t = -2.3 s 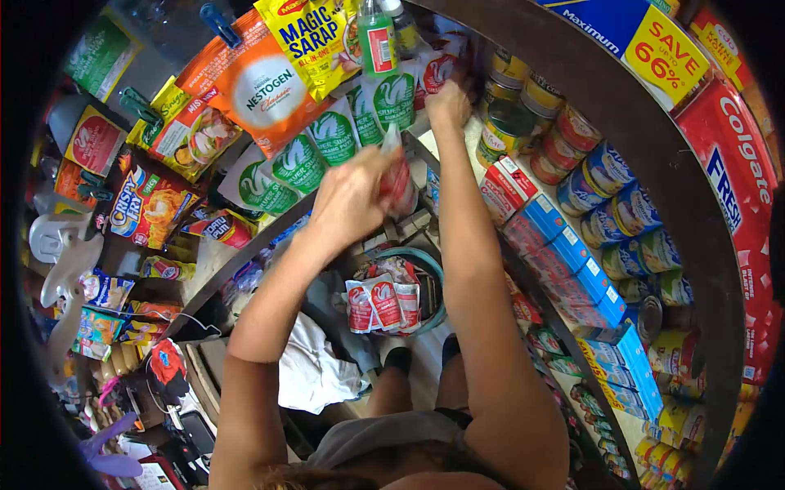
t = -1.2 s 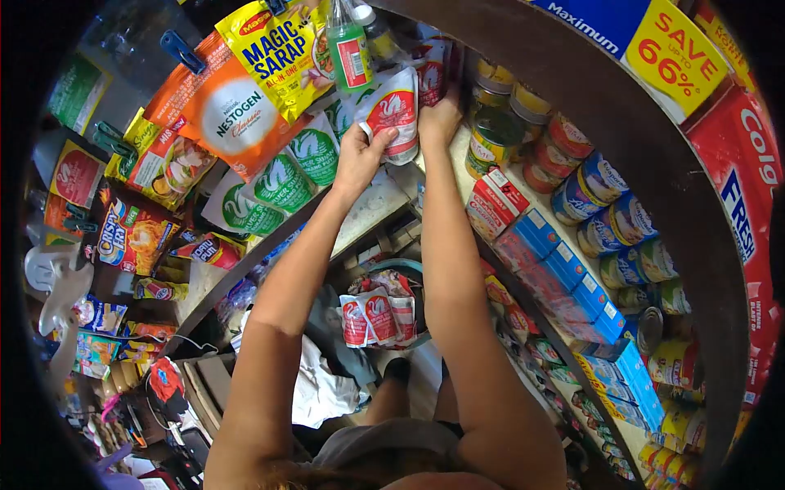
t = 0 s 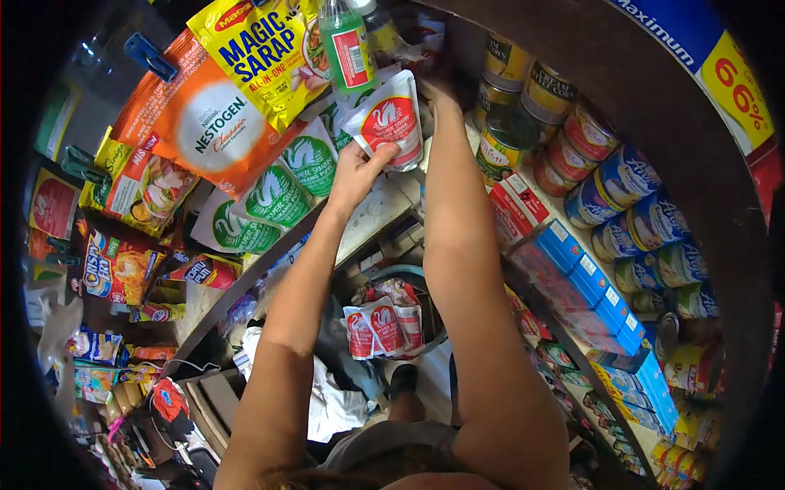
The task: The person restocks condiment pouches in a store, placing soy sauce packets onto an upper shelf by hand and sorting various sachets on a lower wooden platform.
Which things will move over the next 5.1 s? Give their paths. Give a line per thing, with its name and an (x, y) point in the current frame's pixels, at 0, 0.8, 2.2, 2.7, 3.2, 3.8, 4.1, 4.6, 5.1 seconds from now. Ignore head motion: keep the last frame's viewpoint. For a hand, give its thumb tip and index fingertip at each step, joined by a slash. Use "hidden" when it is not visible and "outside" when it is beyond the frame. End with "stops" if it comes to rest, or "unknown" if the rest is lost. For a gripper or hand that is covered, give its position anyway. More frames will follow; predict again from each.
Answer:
red and white soy sauce pouch: (427, 39) hidden hidden (447, 43) (451, 44) (447, 59) stops
red and white soy sauce pouch: (390, 125) (389, 125) (388, 123) (388, 124) (378, 142) (379, 143) (379, 144) (375, 253) (369, 278)
left hand: (394, 147)/(395, 140) (393, 146)/(394, 138) (395, 149)/(396, 139) (394, 149)/(395, 142) (384, 164)/(381, 146) (386, 165)/(382, 145) (384, 164)/(380, 147) (377, 264)/(377, 252) (374, 291)/(377, 276)
right hand: (399, 67)/(436, 37) (398, 58)/(420, 34) (432, 46)/(446, 37) (444, 41)/(455, 32) (432, 43)/(434, 36) (405, 39)/(403, 31) (400, 38)/(398, 31) (379, 83)/(377, 81) (332, 112)/(353, 97)

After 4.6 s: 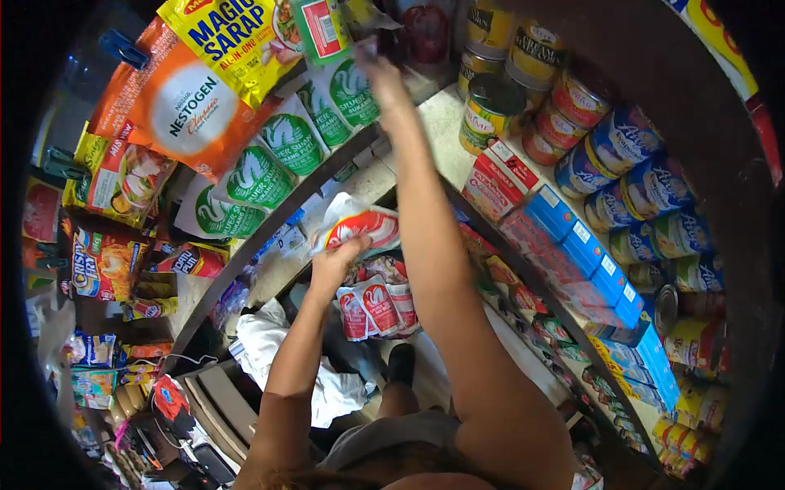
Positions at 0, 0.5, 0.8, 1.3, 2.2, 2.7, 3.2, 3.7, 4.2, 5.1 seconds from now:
red and white soy sauce pouch: (361, 229) (357, 256) (365, 265) (350, 278) (352, 271) (373, 146) (413, 54) (393, 47) (401, 43) (409, 44)
left hand: (363, 240)/(363, 228) (362, 268)/(364, 253) (365, 277)/(366, 265) (353, 290)/(355, 280) (354, 283)/(354, 274) (376, 166)/(373, 142) (407, 72)/(387, 48) (407, 70)/(374, 49) (396, 65)/(380, 63) (420, 58)/(384, 43)
right hand: (358, 57)/(356, 56) (310, 88)/(332, 73) (372, 54)/(362, 58) (375, 51)/(383, 45) (384, 39)/(393, 30) (419, 83)/(418, 71) (420, 61)/(414, 61) (406, 64)/(412, 64) (408, 64)/(437, 43) (402, 40)/(419, 31)

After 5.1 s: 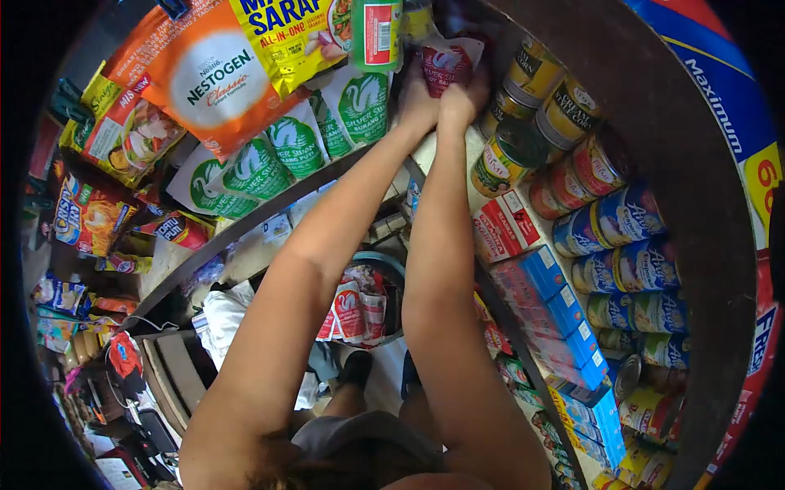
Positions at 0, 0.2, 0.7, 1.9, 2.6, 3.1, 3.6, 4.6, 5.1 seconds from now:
red and white soy sauce pouch: (448, 66) (453, 60) (455, 62) (466, 72) stops
red and white soy sauce pouch: (348, 312) (348, 312) (348, 312) (357, 310) (443, 91) (416, 73) (414, 66) hidden hidden
left hand: (455, 83)/(423, 58) (459, 80)/(428, 63) (452, 72)/(453, 67) (356, 311)/(356, 303) (368, 150)/(388, 123) (359, 176)/(379, 144) (359, 187)/(378, 160) (337, 297)/(336, 288) (316, 300)/(303, 302)
right hand: (443, 61)/(461, 56) (451, 59)/(467, 55) (452, 67)/(465, 69) (354, 326)/(365, 299) (417, 92)/(460, 99) (399, 86)/(429, 77) (395, 77)/(424, 61) (391, 186)/(390, 176) (361, 325)/(367, 294)

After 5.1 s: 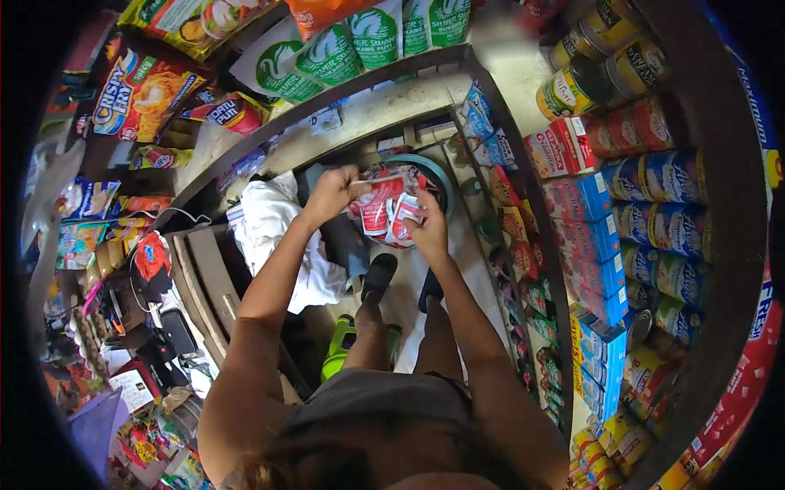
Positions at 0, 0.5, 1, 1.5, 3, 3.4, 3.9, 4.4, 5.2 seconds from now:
red and white soy sauce pouch: (379, 205) (523, 68) (506, 2) outside outside (502, 0) (505, 1) stops
left hand: (368, 188)/(354, 190) (539, 102)/(545, 61) (455, 57)/(460, 43) (429, 64)/(436, 54) (506, 13)/outside (509, 6)/outside (528, 30)/(511, 7) (528, 49)/(526, 25) (380, 203)/(369, 198)
right hand: (406, 220)/(417, 190) (470, 64)/(511, 54) (482, 5)/(511, 4) outside (484, 6)/(503, 3) (489, 3)/(513, 5) (498, 16)/(512, 15) (491, 15)/(497, 12) (392, 248)/(391, 237)

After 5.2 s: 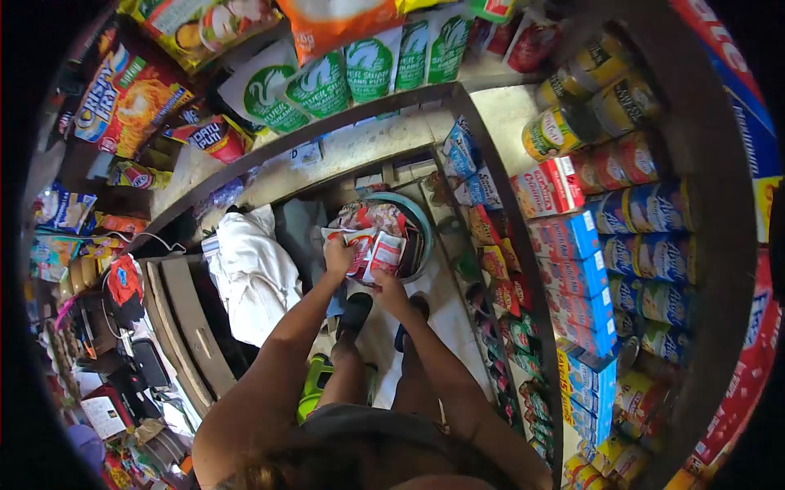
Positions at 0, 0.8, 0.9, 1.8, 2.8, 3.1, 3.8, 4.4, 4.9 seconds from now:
red and white soy sauce pouch: (353, 249) (512, 49) (513, 44) (482, 50) (489, 39) (489, 39) (489, 39) hidden hidden
red and white soy sauce pouch: hidden (357, 244) (357, 244) (357, 244) (355, 268) (390, 221) (556, 78) (500, 42) (499, 42)
left hand: (358, 242)/(347, 237) (508, 40)/(497, 40) (500, 37)/(488, 36) (414, 136)/(437, 122) (341, 269)/(347, 255) (378, 231)/(371, 184) (527, 76)/(541, 67) (428, 184)/(441, 153) (384, 245)/(374, 239)
right hand: (370, 288)/(369, 277) (497, 57)/(510, 56) (491, 53)/(515, 52) (473, 63)/(486, 55) (371, 272)/(362, 277) (402, 233)/(389, 197) (520, 79)/(543, 76) (469, 56)/(504, 33) (466, 81)/(482, 68)

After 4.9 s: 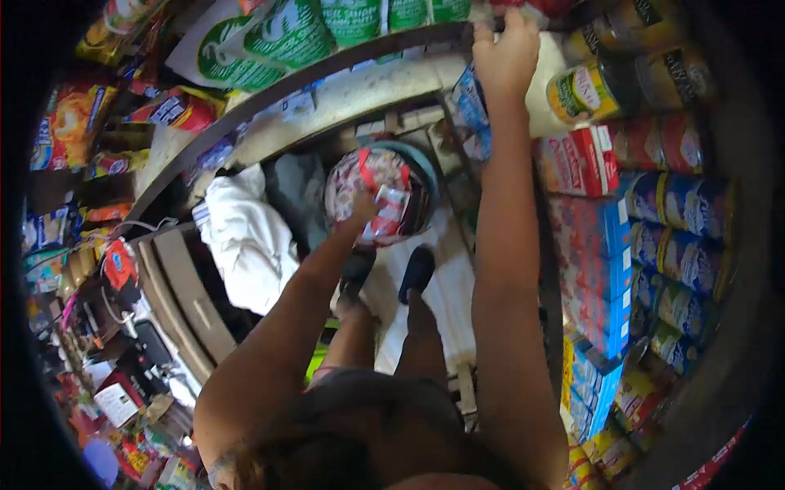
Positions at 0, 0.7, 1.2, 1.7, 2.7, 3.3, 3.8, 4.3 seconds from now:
red and white soy sauce pouch: (388, 212) (387, 216) (377, 146) (517, 60) outside stops
left hand: (385, 199)/(375, 193) (388, 201)/(397, 193) (371, 201)/(368, 190) (524, 50)/(519, 31) outside outside (513, 42)/outside (336, 175)/(339, 127)
right hand: (480, 21)/(500, 6) (476, 31)/(487, 17) (445, 125)/(399, 130) (494, 71)/(502, 30) outside (486, 4)/outside (473, 79)/(510, 32) (467, 332)/(477, 309)

